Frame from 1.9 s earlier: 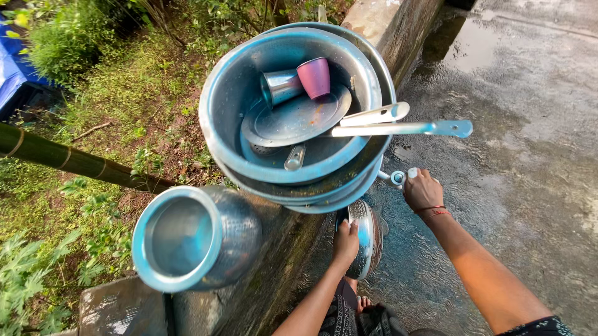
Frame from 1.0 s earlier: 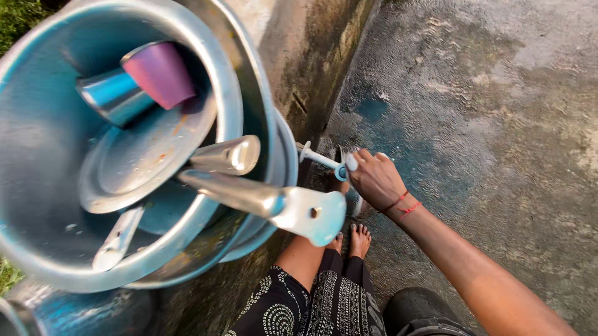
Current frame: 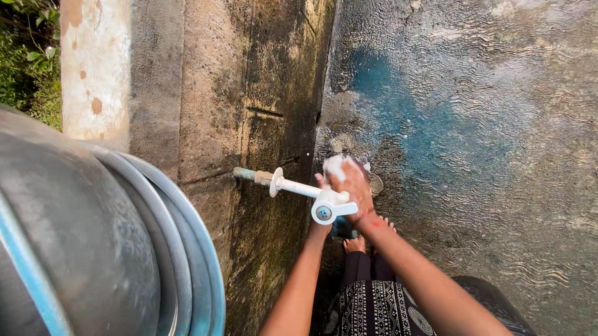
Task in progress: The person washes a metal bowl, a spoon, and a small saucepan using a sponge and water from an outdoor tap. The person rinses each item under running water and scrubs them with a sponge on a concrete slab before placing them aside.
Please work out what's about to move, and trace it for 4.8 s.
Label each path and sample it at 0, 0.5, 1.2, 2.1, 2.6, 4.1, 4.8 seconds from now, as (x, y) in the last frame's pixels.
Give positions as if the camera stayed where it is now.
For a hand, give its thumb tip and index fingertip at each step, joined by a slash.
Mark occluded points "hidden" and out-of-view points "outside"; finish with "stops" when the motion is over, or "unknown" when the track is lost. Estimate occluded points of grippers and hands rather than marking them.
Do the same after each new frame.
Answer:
steel bowl with copper bottom: (344, 194) (349, 190) (374, 171) (367, 188) (366, 174) (372, 186) (336, 170)
left hand: (320, 180)/(335, 186) (329, 171)/(335, 189) (362, 184)/(361, 179) (367, 159)/(368, 150) (378, 209)/(386, 187) (352, 164)/(348, 152) (343, 198)/(332, 180)
right hand: (326, 181)/(329, 170) (334, 176)/(335, 161) (364, 172)/(364, 170) (376, 210)/(367, 195) (377, 203)/(374, 185) (360, 209)/(362, 206) (336, 175)/(342, 179)

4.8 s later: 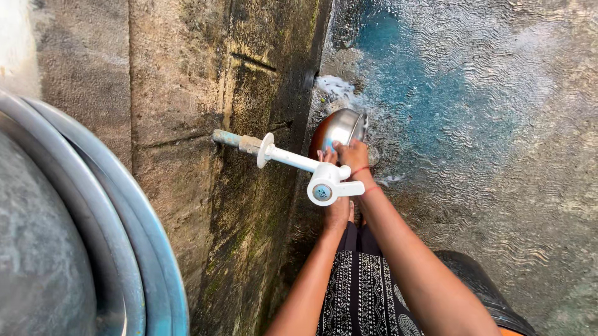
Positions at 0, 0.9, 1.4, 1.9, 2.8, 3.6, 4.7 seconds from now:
steel bowl with copper bottom: (338, 138) (381, 176) (360, 165) (355, 148) (352, 156) (374, 129) (389, 169)
left hand: (345, 172)/(333, 150) (359, 140)/(362, 131) (348, 170)/(333, 151) (357, 154)/(350, 133) (345, 186)/(339, 170) (367, 194)/(357, 176) (366, 139)/(373, 123)
right hand: (336, 143)/(342, 149) (355, 202)/(360, 198) (349, 142)/(343, 150) (348, 178)/(350, 164) (334, 143)/(336, 147) (342, 175)/(350, 180) (366, 204)/(363, 196)

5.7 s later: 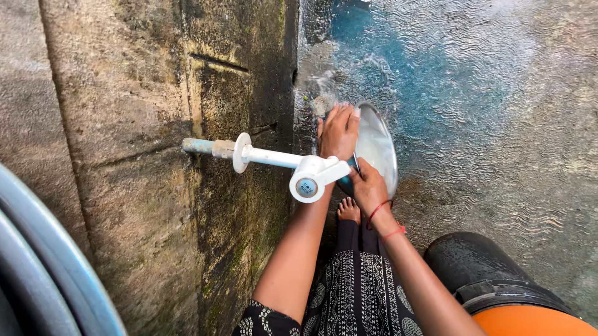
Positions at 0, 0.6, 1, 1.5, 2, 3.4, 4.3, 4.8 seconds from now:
steel bowl with copper bottom: (366, 151) (372, 145) (377, 133) (345, 107) (356, 141) (332, 125) (370, 135) (387, 116)
left hand: (357, 115)/(351, 108) (336, 125)/(332, 113) (326, 138)/(325, 113) (310, 134)/(295, 112) (358, 106)/(353, 100) (314, 151)/(304, 132) (322, 131)/(323, 113) (339, 123)/(327, 114)
right hand: (350, 168)/(355, 168) (353, 183)/(355, 181) (333, 179)/(339, 170) (348, 164)/(347, 160) (389, 139)/(381, 157) (323, 119)/(326, 130) (383, 183)/(380, 178) (366, 176)/(368, 164)

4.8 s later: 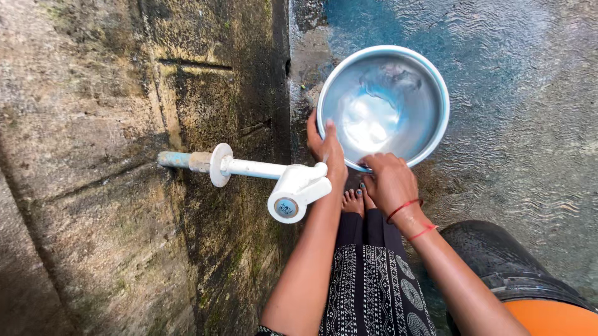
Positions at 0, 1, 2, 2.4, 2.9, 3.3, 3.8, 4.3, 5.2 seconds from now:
steel bowl with copper bottom: (383, 109) (357, 107) (354, 150) (328, 131) (337, 133) (370, 152) (360, 144) (340, 127) (349, 161)
left hand: (332, 119)/(319, 109) (301, 113)/(289, 97) (338, 104)/(335, 99) (327, 122)/(327, 106) (322, 140)/(319, 125) (352, 111)/(348, 100) (312, 130)/(309, 120) (290, 115)/(286, 103) (344, 118)/(332, 112)
right hand: (361, 177)/(363, 163) (330, 165)/(333, 162) (368, 157)/(365, 161) (350, 133)/(339, 133) (321, 142)/(330, 141) (343, 184)/(349, 176) (368, 134)/(387, 123) (336, 199)/(334, 186) (369, 172)/(366, 179)

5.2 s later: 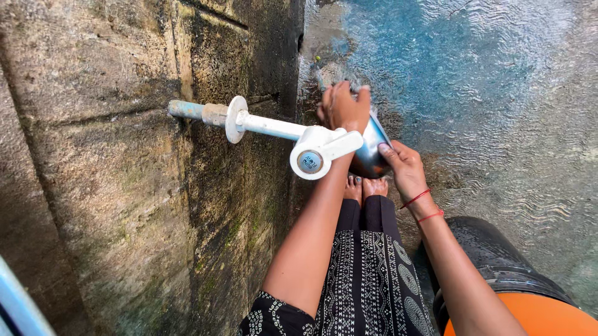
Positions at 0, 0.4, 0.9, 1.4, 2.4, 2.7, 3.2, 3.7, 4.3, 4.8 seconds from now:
steel bowl with copper bottom: (363, 135) (344, 125) (340, 102) (378, 75) (429, 259) (411, 289) (410, 328) outside outside outside
white tap handle: (323, 154) (323, 154) (323, 154) (323, 156) (325, 173) stops
left hand: (362, 90)/(349, 83) (334, 109)/(332, 93) (278, 196)/(245, 174) (352, 153)/(268, 142) (308, 200)/(322, 198) (314, 195)/(331, 184) (309, 237)/(309, 227) outside outside outside
right hand: (382, 147)/(378, 155) (380, 117)/(364, 115) (319, 99)/(321, 103) (331, 155)/(287, 132) (414, 258)/(407, 238) (472, 284)/(459, 275) (434, 267)/(407, 273) outside outside outside

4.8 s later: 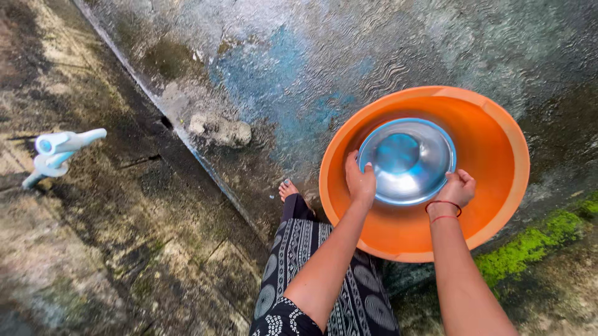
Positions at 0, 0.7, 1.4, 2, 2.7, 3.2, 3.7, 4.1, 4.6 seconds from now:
steel bowl with copper bottom: (406, 161) (340, 244) hidden hidden hidden hidden hidden hidden hidden
metal spoon: hidden hidden outside outside outside outside outside outside (146, 225)
left hand: (367, 163)/(355, 150) (248, 231)/(254, 227) outside outside outside outside outside outside (110, 212)/(109, 205)
right hand: (451, 170)/(459, 167) (283, 206)/(276, 204) outside outside outside outside outside outside (33, 175)/(10, 160)

